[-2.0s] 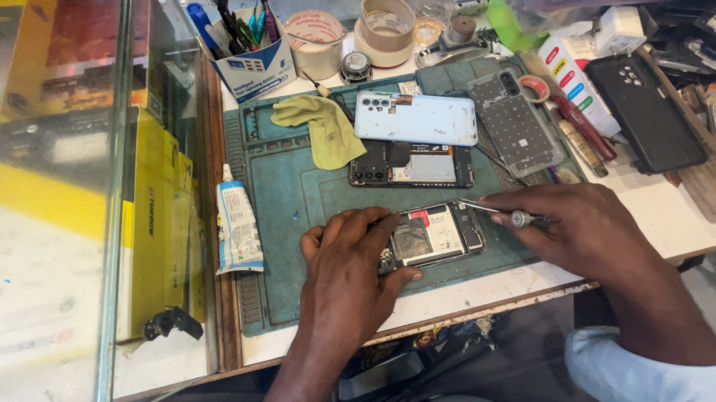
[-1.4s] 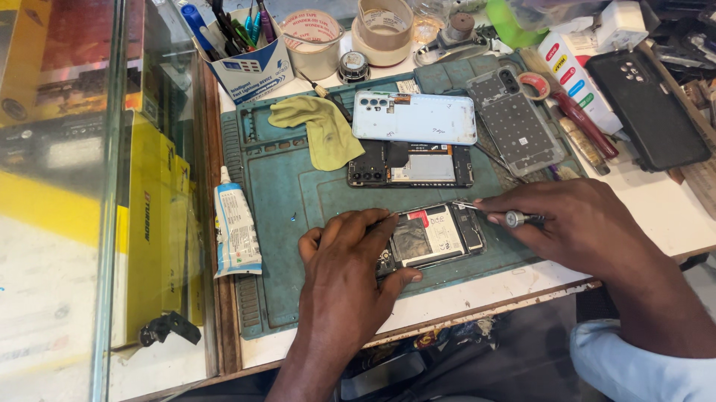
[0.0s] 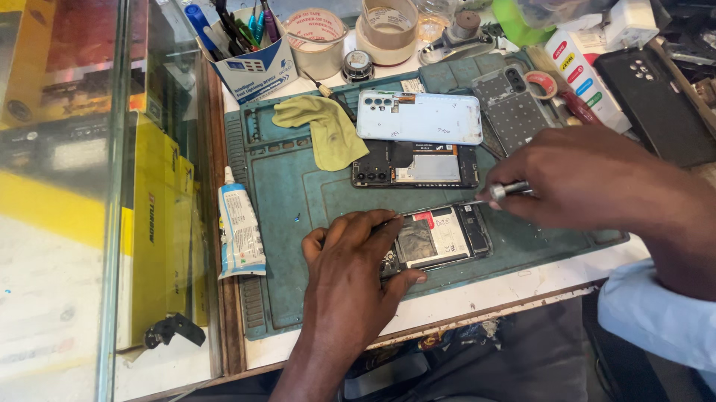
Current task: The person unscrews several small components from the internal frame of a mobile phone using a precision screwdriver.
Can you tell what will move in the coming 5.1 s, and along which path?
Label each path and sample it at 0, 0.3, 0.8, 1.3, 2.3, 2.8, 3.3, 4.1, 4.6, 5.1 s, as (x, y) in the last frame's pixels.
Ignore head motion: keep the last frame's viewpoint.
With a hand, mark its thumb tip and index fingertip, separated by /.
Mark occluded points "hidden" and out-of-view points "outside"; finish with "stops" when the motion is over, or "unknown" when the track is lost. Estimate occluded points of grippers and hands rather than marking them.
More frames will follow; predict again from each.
grey precision screwdriver: (512, 190) (518, 213) (527, 215) (511, 197) (504, 182) (506, 184) (486, 190) (540, 206) (581, 223) (552, 252)
metal tweezers: (483, 201) (485, 208) (488, 210) (482, 202) (476, 198) (476, 198) (470, 200) (497, 199) (538, 213) (510, 241)
right hand: (510, 207)/(496, 198) (512, 229)/(493, 208) (502, 230)/(489, 207) (514, 206)/(482, 193) (506, 194)/(492, 187) (510, 197)/(493, 186) (501, 195)/(487, 180) (501, 216)/(497, 192) (544, 231)/(543, 203) (529, 267)/(506, 234)

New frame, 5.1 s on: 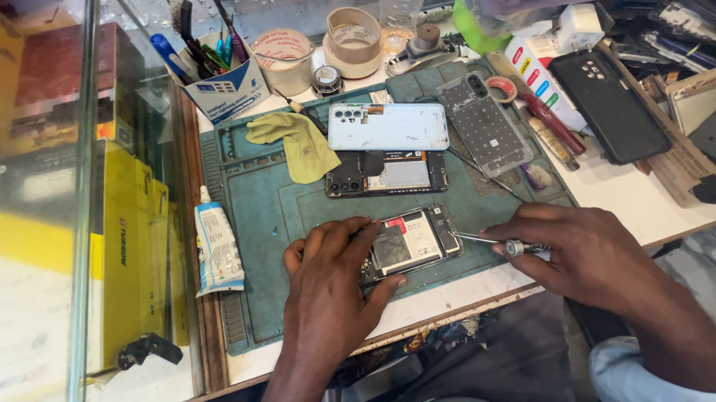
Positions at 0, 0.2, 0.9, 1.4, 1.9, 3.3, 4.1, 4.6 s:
grey precision screwdriver: (530, 248) (531, 246) (523, 259) (516, 266) (515, 269) (510, 257) (504, 260) (510, 264)
metal tweezers: (490, 240) (491, 240) (488, 242) (482, 244) (479, 242) (478, 235) (473, 235) (482, 243)
right hand: (509, 264)/(486, 233) (509, 262)/(489, 232) (491, 256)/(492, 237) (500, 272)/(484, 238) (495, 271)/(479, 235) (488, 256)/(482, 232) (492, 268)/(471, 230) (492, 267)/(477, 230)

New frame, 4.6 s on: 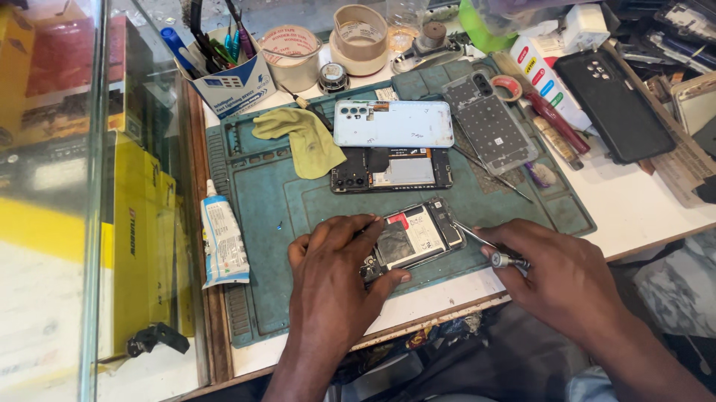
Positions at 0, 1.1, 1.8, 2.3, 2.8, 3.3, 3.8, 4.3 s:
grey precision screwdriver: (512, 262) (503, 260) (499, 262) (494, 258) (518, 262) (524, 336) (613, 207) (599, 201)
metal tweezers: (484, 241) (479, 240) (477, 235) (473, 234) (486, 232) (464, 326) (586, 188) (586, 217)
left hand: (405, 281)/(379, 225) (404, 282)/(379, 220) (404, 283)/(378, 221) (404, 284)/(377, 220) (408, 280)/(378, 220) (432, 327)/(425, 318) (425, 310)/(420, 276) (401, 281)/(370, 224)
right hand: (494, 266)/(479, 228) (494, 265)/(478, 232) (495, 264)/(477, 229) (488, 263)/(471, 231) (491, 253)/(491, 234) (479, 345)/(466, 327) (581, 199)/(595, 175) (571, 203)/(566, 177)

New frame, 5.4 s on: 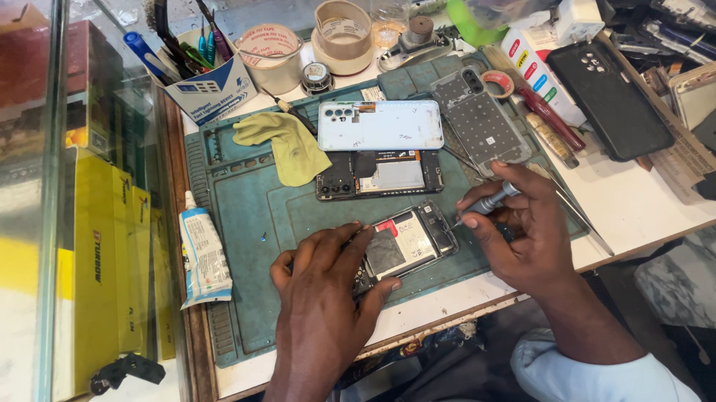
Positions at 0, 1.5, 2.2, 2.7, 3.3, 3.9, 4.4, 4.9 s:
grey precision screwdriver: (487, 204) (478, 205) stops
right hand: (470, 221)/(496, 167) (448, 221)/(467, 174) (465, 221)/(476, 165) (461, 211)/(472, 168) (469, 223)/(481, 156) (469, 211)/(474, 166) (469, 217)/(480, 164) (455, 225)/(476, 169)

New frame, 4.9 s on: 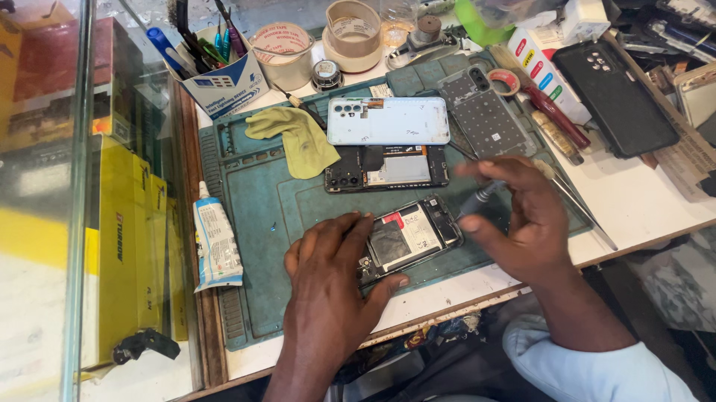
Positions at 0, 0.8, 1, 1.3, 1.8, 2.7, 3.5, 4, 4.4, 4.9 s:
grey precision screwdriver: (478, 199) (523, 185) (577, 172) (565, 189) (568, 181) (469, 184) (470, 185) (470, 185) (492, 178) (571, 176)
left hand: (403, 283)/(364, 218) (402, 280)/(367, 220) (401, 281)/(366, 222) (400, 281)/(365, 222) (401, 282)/(368, 222) (400, 287)/(375, 227) stops
right hand: (460, 221)/(481, 165) (509, 198)/(555, 130) (567, 173)/(581, 161) (558, 186)/(571, 171) (561, 177)/(575, 162) (454, 199)/(475, 148) (455, 199)/(476, 149) (455, 199)/(476, 151) (473, 193)/(517, 133) (558, 174)/(570, 162)

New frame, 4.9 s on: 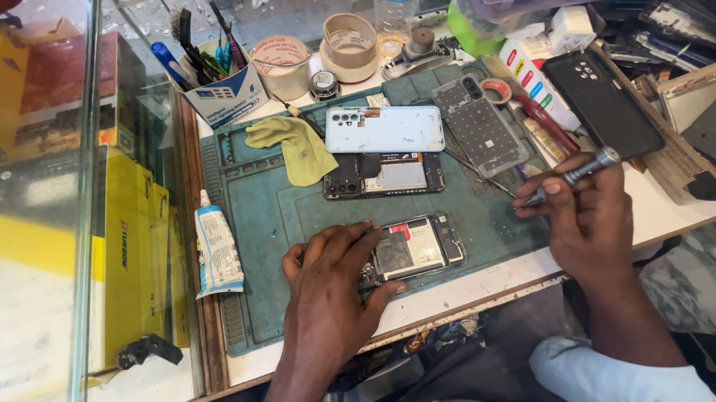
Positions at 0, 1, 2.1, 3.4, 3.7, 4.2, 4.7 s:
opened black phone with white and red battery: (403, 250) (398, 244) (371, 256) (374, 247) (382, 250) (404, 243) (405, 243)
grey precision screwdriver: (564, 181) (565, 188) (550, 196) (529, 197) (489, 215) (497, 218) (495, 226)
left hand: (399, 290)/(376, 231) (399, 284)/(372, 221) (382, 258)/(371, 223) (361, 274)/(299, 239) (369, 287)/(305, 217) (392, 285)/(362, 215) (395, 287)/(364, 216)
right hand: (551, 179)/(563, 167) (556, 187)/(561, 176) (540, 197)/(541, 176) (515, 203)/(521, 183) (473, 232)/(487, 202) (479, 235)/(511, 181) (476, 244)/(497, 195)

